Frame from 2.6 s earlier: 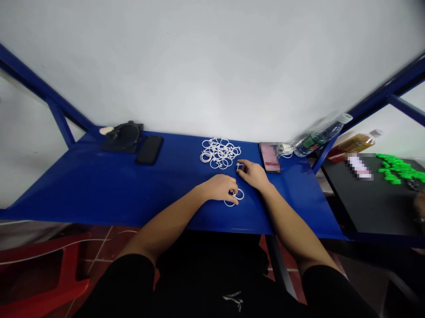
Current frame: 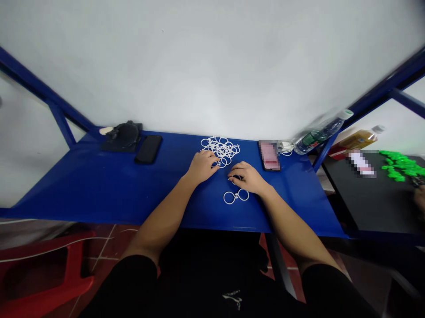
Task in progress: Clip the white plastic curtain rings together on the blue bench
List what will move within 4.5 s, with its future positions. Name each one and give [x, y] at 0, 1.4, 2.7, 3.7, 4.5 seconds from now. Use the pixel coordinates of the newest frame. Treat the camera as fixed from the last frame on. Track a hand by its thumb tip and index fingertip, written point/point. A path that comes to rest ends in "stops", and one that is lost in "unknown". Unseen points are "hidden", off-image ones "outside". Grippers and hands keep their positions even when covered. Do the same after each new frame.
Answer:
white plastic curtain ring: [237, 179] [244, 186] stops
white plastic curtain ring: hidden [232, 168] [234, 189] stops
white plastic curtain ring: hidden hidden hidden [232, 171] [228, 180]
left hand: [218, 165]/[219, 161] [232, 167]/[230, 170] [217, 160]/[219, 159] [231, 167]/[231, 167] [226, 169]/[226, 161]
right hand: [230, 178]/[227, 178] [235, 170]/[233, 170] [233, 171]/[230, 168] [235, 167]/[233, 168] [238, 176]/[233, 183]

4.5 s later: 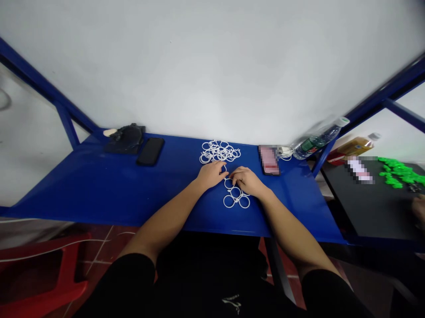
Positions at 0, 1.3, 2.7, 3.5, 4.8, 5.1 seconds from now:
white plastic curtain ring: [229, 183] [225, 197] stops
white plastic curtain ring: hidden [233, 172] [228, 180] [233, 188] stops
white plastic curtain ring: hidden hidden [204, 158] [233, 173] [228, 182] [226, 183]
left hand: [226, 172]/[226, 165] [233, 171]/[233, 170] [202, 156]/[202, 156] [231, 170]/[233, 170] [209, 157]/[211, 156] [215, 155]/[216, 154]
right hand: [239, 180]/[233, 186] [236, 171]/[234, 171] [228, 182]/[224, 175] [234, 171]/[233, 169] [230, 183]/[226, 179] [229, 186]/[225, 184]

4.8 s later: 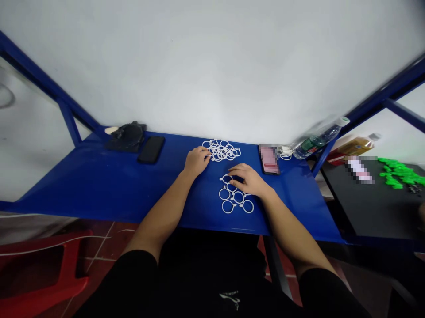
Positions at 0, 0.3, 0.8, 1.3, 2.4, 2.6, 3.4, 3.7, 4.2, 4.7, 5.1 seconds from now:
white plastic curtain ring: hidden [211, 155] [231, 166] [233, 175] [233, 168] [232, 169] [229, 171] [224, 170] hidden hidden hidden
white plastic curtain ring: hidden hidden hidden hidden hidden hidden hidden hidden [213, 158] [234, 166] [234, 165]
left hand: [209, 156]/[211, 154] [215, 153]/[216, 152] [232, 168]/[233, 169] [233, 170]/[234, 170] [234, 169]/[233, 169] [233, 168]/[232, 169] [221, 161]/[223, 158] [215, 160]/[215, 153] [214, 159]/[215, 159] [234, 173]/[232, 168] [232, 170]/[234, 169]
right hand: [230, 181]/[226, 177] [228, 184]/[225, 182] [235, 170]/[233, 170] [241, 170]/[239, 172] [236, 169]/[231, 168] [236, 169]/[232, 169] [230, 173]/[228, 168] [226, 181]/[225, 180] [226, 181]/[224, 176] [234, 170]/[232, 160] [233, 171]/[231, 169]

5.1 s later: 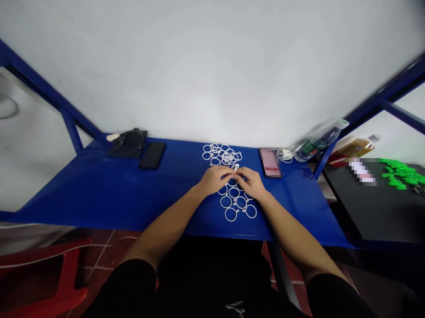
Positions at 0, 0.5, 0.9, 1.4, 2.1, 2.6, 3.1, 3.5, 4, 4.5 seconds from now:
white plastic curtain ring: [236, 170] [236, 173] [234, 174] [233, 179] [231, 176] hidden hidden hidden hidden hidden
white plastic curtain ring: hidden hidden hidden hidden hidden [227, 164] [234, 176] [234, 182] hidden hidden
white plastic curtain ring: hidden hidden hidden hidden hidden hidden hidden hidden [224, 166] [234, 171]
left hand: [233, 174]/[235, 174] [233, 176]/[237, 169] [233, 174]/[232, 173] [234, 175]/[233, 176] [211, 162]/[210, 162] [224, 164]/[226, 163] [234, 175]/[234, 176] [236, 178]/[236, 177] [226, 170]/[226, 166] [237, 179]/[235, 173]
right hand: [235, 175]/[232, 174] [237, 173]/[235, 172] [237, 175]/[233, 174] [237, 175]/[233, 176] [239, 173]/[234, 171] [236, 175]/[232, 174] [236, 174]/[235, 176] [241, 171]/[240, 173] [230, 182]/[229, 183] [238, 173]/[234, 168]

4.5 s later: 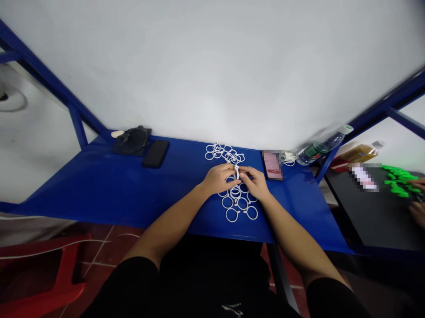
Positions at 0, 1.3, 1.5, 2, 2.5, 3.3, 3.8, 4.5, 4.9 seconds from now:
white plastic curtain ring: [237, 172] [241, 180] [237, 176] hidden hidden hidden hidden hidden hidden
white plastic curtain ring: hidden hidden hidden [228, 163] [239, 174] [239, 172] [232, 178] hidden hidden
white plastic curtain ring: hidden hidden hidden hidden hidden hidden [213, 160] [237, 175] [237, 176]
left hand: [240, 180]/[238, 174] [232, 172]/[232, 169] [229, 173]/[229, 172] [229, 169]/[228, 170] [237, 178]/[237, 175] [224, 163]/[226, 161] [214, 163]/[214, 157] [235, 175]/[235, 174] [237, 174]/[233, 175]
right hand: [240, 174]/[237, 169] [241, 175]/[244, 179] [238, 174]/[240, 176] [235, 181]/[234, 184] [241, 172]/[238, 171] [242, 172]/[240, 173] [239, 176]/[237, 174] stops

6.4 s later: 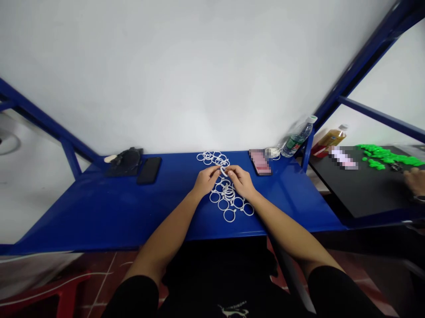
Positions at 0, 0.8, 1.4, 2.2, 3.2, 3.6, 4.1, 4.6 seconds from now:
left hand: [219, 171]/[221, 167] [223, 175]/[226, 175] [223, 176]/[225, 174] [223, 174]/[225, 173] [224, 177]/[224, 178] [218, 171]/[221, 174] stops
right hand: [229, 172]/[225, 170] [226, 179]/[225, 174] [226, 177]/[224, 173] [227, 172]/[225, 173] [229, 173]/[230, 174] [223, 179]/[222, 177] [226, 175]/[224, 172] [226, 176]/[223, 176]

